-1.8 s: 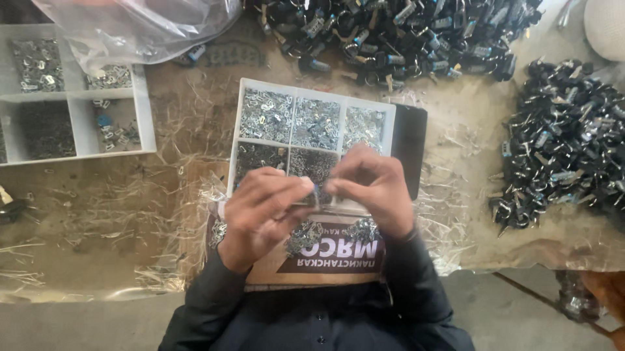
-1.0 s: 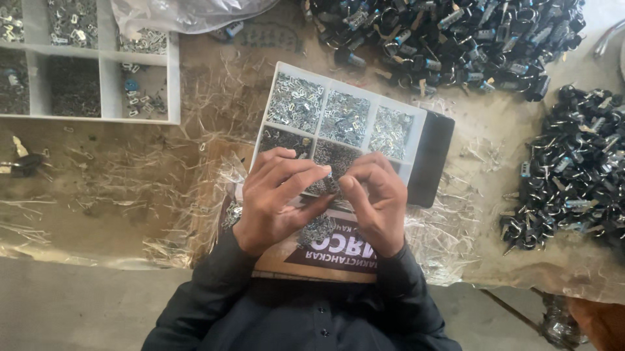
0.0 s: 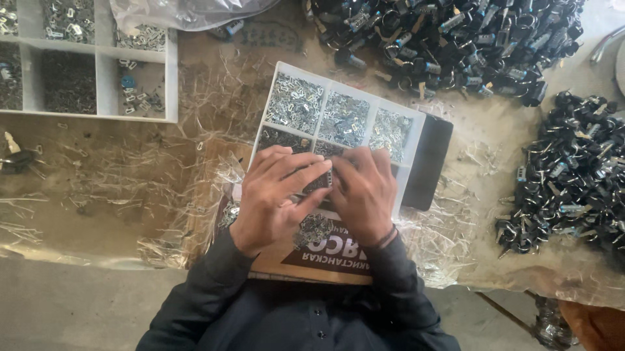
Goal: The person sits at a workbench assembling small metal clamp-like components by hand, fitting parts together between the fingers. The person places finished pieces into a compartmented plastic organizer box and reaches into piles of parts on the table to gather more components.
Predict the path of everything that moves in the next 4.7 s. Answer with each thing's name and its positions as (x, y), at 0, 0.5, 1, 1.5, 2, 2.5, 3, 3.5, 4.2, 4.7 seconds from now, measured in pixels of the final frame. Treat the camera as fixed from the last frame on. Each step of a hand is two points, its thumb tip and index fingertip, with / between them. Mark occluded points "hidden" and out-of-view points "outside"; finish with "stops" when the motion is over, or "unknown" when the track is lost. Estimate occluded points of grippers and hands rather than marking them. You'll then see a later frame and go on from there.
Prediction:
small metal lock cylinder with blue end: (329, 177) (328, 178) (326, 178) (324, 178) (329, 186) (316, 187) (302, 188) (294, 175) (320, 263) (332, 292)
left hand: (324, 191)/(324, 164) (324, 189)/(331, 165) (323, 197)/(333, 170) (325, 189)/(321, 162) (326, 196)/(324, 169) (324, 203)/(318, 177) (307, 195)/(297, 172) (300, 185)/(288, 162) (324, 274)/(315, 250) (330, 298)/(324, 282)
right hand: (333, 173)/(336, 161) (336, 183)/(339, 175) (335, 184)/(336, 180) (348, 177)/(355, 170) (340, 179)/(339, 182) (349, 195)/(358, 177) (511, 206)/(534, 198) (540, 234)/(546, 230) (433, 228)/(436, 222) (342, 290)/(345, 278)

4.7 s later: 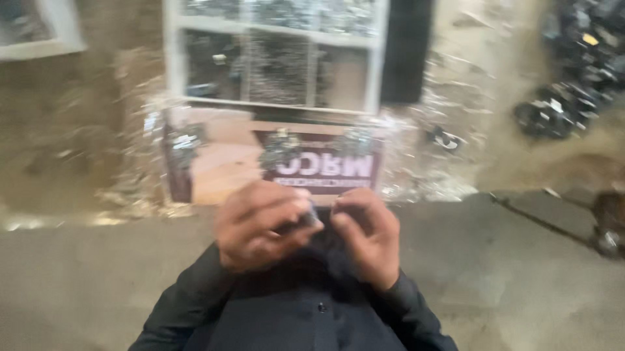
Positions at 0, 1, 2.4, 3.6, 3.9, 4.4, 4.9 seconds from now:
small metal lock cylinder with blue end: (311, 214) (294, 205) (320, 220) (328, 213) (326, 214) (329, 216) (336, 220)
left hand: (314, 223)/(297, 203) (298, 217)/(284, 191) (320, 232)/(317, 202) (327, 225)/(325, 196) (326, 225)/(324, 198) (327, 225)/(327, 201) (329, 232)/(332, 206)
right hand: (337, 217)/(339, 204) (318, 215)/(347, 171) (343, 222)/(350, 221) (345, 208)/(348, 205) (338, 214)/(339, 208) (343, 221)/(343, 216) (339, 225)/(340, 208)

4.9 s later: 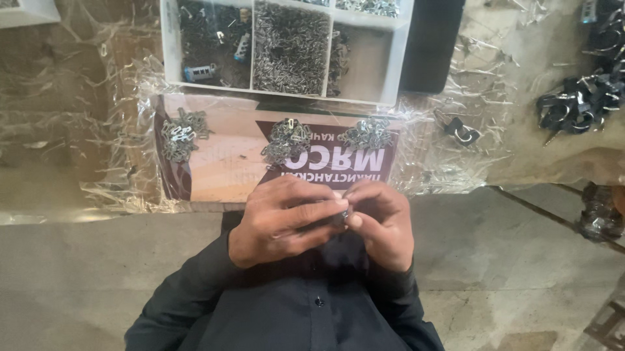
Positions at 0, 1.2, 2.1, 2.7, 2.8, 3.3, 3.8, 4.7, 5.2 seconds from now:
small metal lock cylinder with blue end: (345, 216) (339, 205) (331, 207) (326, 207) (328, 208) (334, 210) (342, 219) (332, 231) (173, 207)
left hand: (336, 227)/(342, 202) (330, 209)/(334, 192) (331, 225)/(336, 195) (324, 219)/(326, 193) (327, 220)/(329, 193) (330, 224)/(333, 196) (334, 230)/(343, 202) (325, 241)/(332, 217) (194, 218)/(153, 193)
right hand: (346, 218)/(347, 201) (340, 204)/(352, 198) (347, 204)/(353, 199) (336, 190)/(354, 157) (329, 203)/(342, 175) (333, 200)/(349, 167) (356, 220)/(366, 221) (344, 222)/(343, 211) (215, 189)/(218, 134)

